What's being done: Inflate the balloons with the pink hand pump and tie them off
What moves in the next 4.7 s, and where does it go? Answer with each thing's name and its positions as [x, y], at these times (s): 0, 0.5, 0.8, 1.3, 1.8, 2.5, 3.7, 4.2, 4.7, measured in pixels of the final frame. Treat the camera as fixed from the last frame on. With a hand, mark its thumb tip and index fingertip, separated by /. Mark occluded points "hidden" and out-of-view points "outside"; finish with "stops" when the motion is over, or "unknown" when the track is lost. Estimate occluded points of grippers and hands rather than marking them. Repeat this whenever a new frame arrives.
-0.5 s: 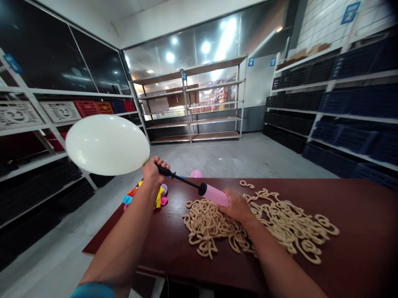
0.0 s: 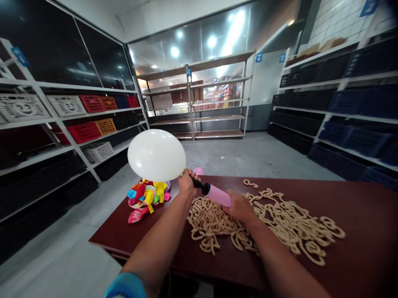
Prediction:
white balloon: [157, 155] [120, 142] [155, 159] [108, 142] [151, 158] [144, 161] [180, 161] [214, 178] [216, 159]
pink hand pump: [215, 194] [217, 192] [215, 194] [216, 192] [213, 196] [220, 197] [258, 216] [241, 207] [241, 207]
left hand: [192, 172]/[189, 174] [171, 160]/[168, 161] [192, 172]/[189, 175] [166, 159]/[161, 160] [189, 172]/[186, 176] [187, 172]/[184, 175] [192, 190]/[189, 193] [199, 202]/[199, 204] [201, 200]/[200, 201]
right hand: [225, 205]/[225, 197] [225, 203]/[226, 196] [223, 205]/[225, 198] [226, 203]/[226, 194] [222, 205]/[223, 198] [223, 206]/[224, 197] [216, 196]/[219, 188] unknown

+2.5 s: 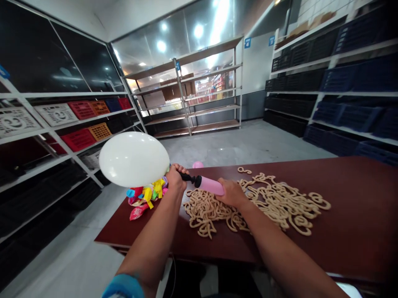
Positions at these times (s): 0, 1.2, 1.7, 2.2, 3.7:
white balloon: [134, 160] [173, 157] [206, 169] [206, 151] [176, 158]
pink hand pump: [208, 185] [246, 198] [229, 192] stops
left hand: [179, 166]/[176, 169] [187, 183]/[184, 186] [194, 193]/[194, 194] [195, 191]/[195, 192] [185, 178]/[185, 182]
right hand: [217, 194]/[218, 186] [210, 185]/[213, 178] unknown

